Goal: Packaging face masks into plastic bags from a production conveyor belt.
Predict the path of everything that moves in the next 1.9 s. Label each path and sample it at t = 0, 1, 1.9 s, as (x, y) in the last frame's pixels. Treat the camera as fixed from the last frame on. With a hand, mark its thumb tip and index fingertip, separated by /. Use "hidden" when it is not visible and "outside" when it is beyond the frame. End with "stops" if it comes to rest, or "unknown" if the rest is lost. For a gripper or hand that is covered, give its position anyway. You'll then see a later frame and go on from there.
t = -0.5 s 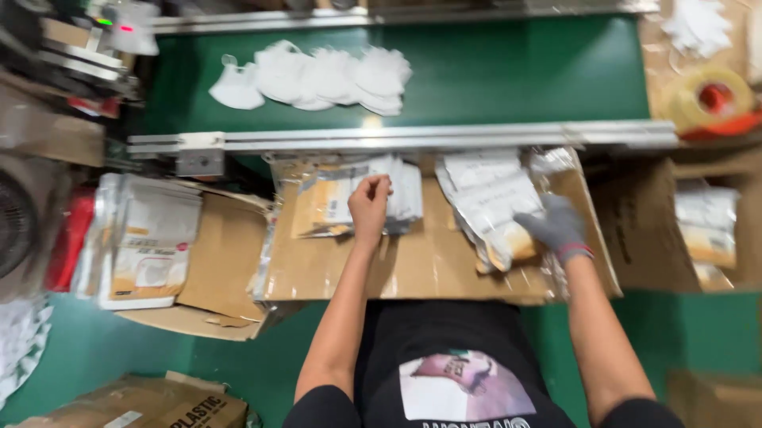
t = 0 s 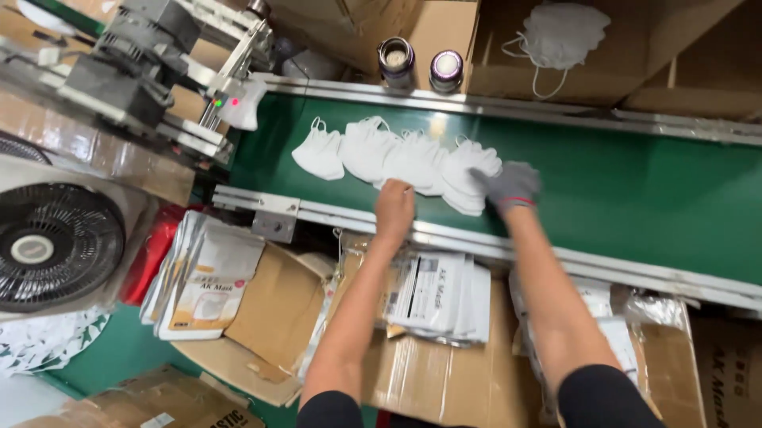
stack of white face masks: (417, 163) (465, 150) (459, 175)
left hand: (410, 189)/(409, 188) (463, 179)/(460, 178) (440, 203)/(433, 172)
right hand: (472, 179)/(505, 183) (481, 163)/(484, 148) (471, 199)/(479, 149)

